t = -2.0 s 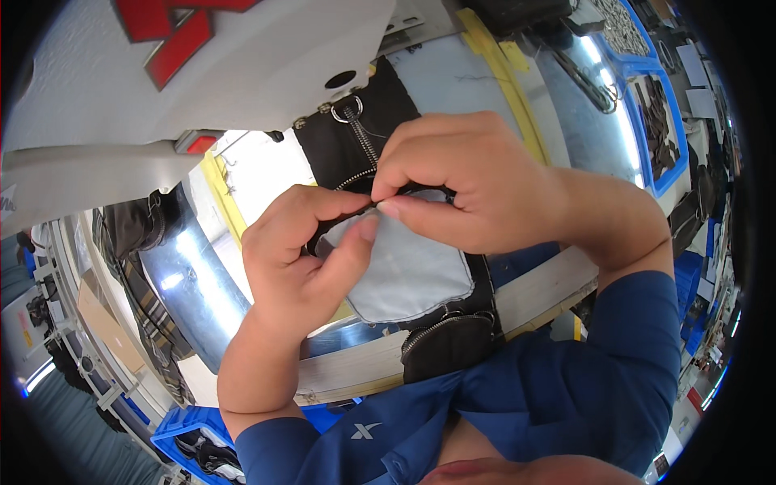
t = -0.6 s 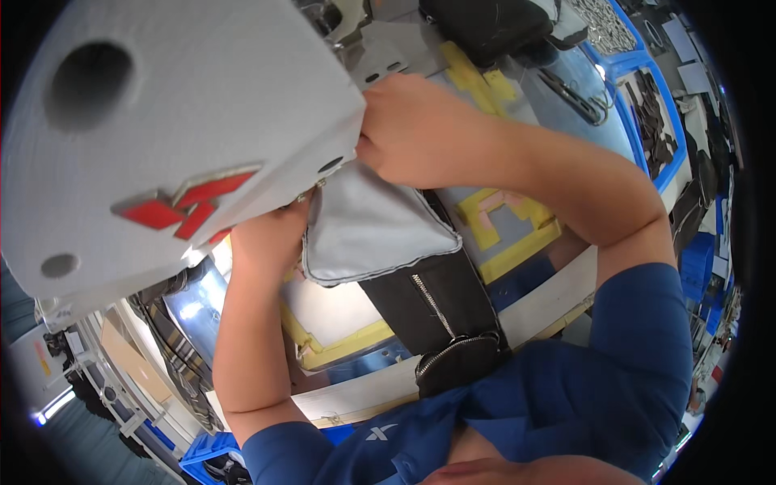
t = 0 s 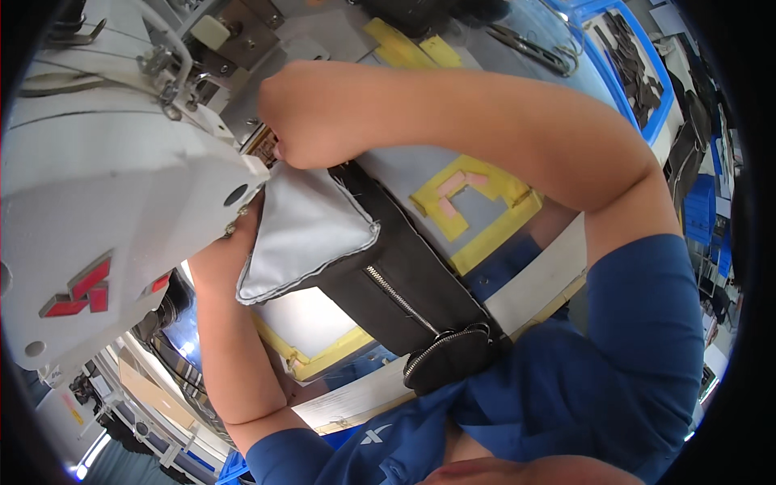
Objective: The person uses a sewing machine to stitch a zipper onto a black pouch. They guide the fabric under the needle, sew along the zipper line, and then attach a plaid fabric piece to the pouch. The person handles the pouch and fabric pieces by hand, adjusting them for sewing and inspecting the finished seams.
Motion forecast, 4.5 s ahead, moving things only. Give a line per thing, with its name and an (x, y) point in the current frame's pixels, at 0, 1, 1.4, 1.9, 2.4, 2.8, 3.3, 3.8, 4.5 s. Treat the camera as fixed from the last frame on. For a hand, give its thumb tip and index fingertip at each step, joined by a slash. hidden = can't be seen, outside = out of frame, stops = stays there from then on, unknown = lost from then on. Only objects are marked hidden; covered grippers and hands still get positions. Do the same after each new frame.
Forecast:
black zippered pouch with grey lining: (358, 249) (362, 247) (369, 238) (377, 233) (379, 229) (385, 242) (383, 247) (372, 260) (368, 262)
left hand: (252, 186)/(237, 171) (263, 184)/(248, 169) (270, 191)/(258, 172) (275, 195)/(265, 176) (275, 204)/(254, 183) (364, 291)/(311, 249) (370, 267)/(341, 215) (359, 270)/(328, 250) (357, 275)/(321, 231)
right hand: (290, 150)/(306, 139) (305, 137)/(325, 124) (314, 131)/(331, 116) (309, 131)/(328, 115) (318, 127)/(335, 111) (313, 131)/(290, 118) (324, 124)/(297, 116) (313, 144)/(289, 131) (308, 135)/(293, 125)

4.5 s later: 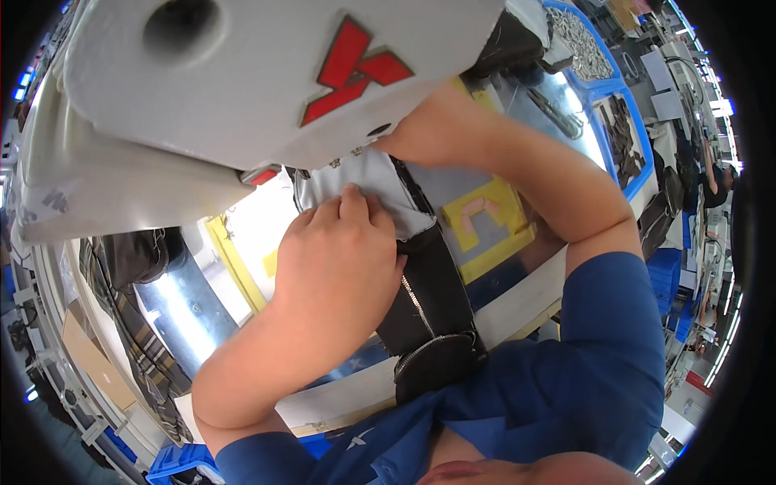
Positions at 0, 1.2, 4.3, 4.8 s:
black zippered pouch with grey lining: (403, 249) (421, 239) hidden hidden
left hand: (387, 260)/(368, 211) (409, 262)/(396, 209) unknown
right hand: (377, 126)/(364, 114) (391, 119)/(401, 119) unknown

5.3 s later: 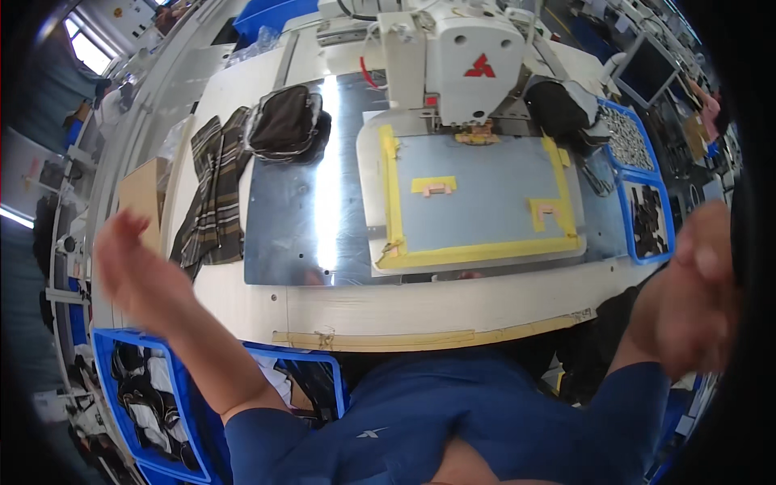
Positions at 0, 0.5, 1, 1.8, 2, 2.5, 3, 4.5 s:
brown plaid zippered fabric panel: (223, 196) (223, 196) (223, 196) (223, 196) (226, 197) (228, 219) (252, 248) (252, 248)
dark plaid zippered fabric panel: (196, 200) (196, 200) (196, 200) (196, 200) (196, 200) (196, 200) (208, 188) (218, 197)
dark plaid fabric panel: hidden hidden (184, 193) (169, 210) (166, 202) stops
left hand: (123, 259)/(128, 226) (164, 187)/(162, 197) (161, 195)/(157, 192) (151, 209)/(139, 207) (227, 205)/(212, 196) (188, 212)/(192, 213) (213, 217)/(202, 213) (216, 222)/(205, 214)

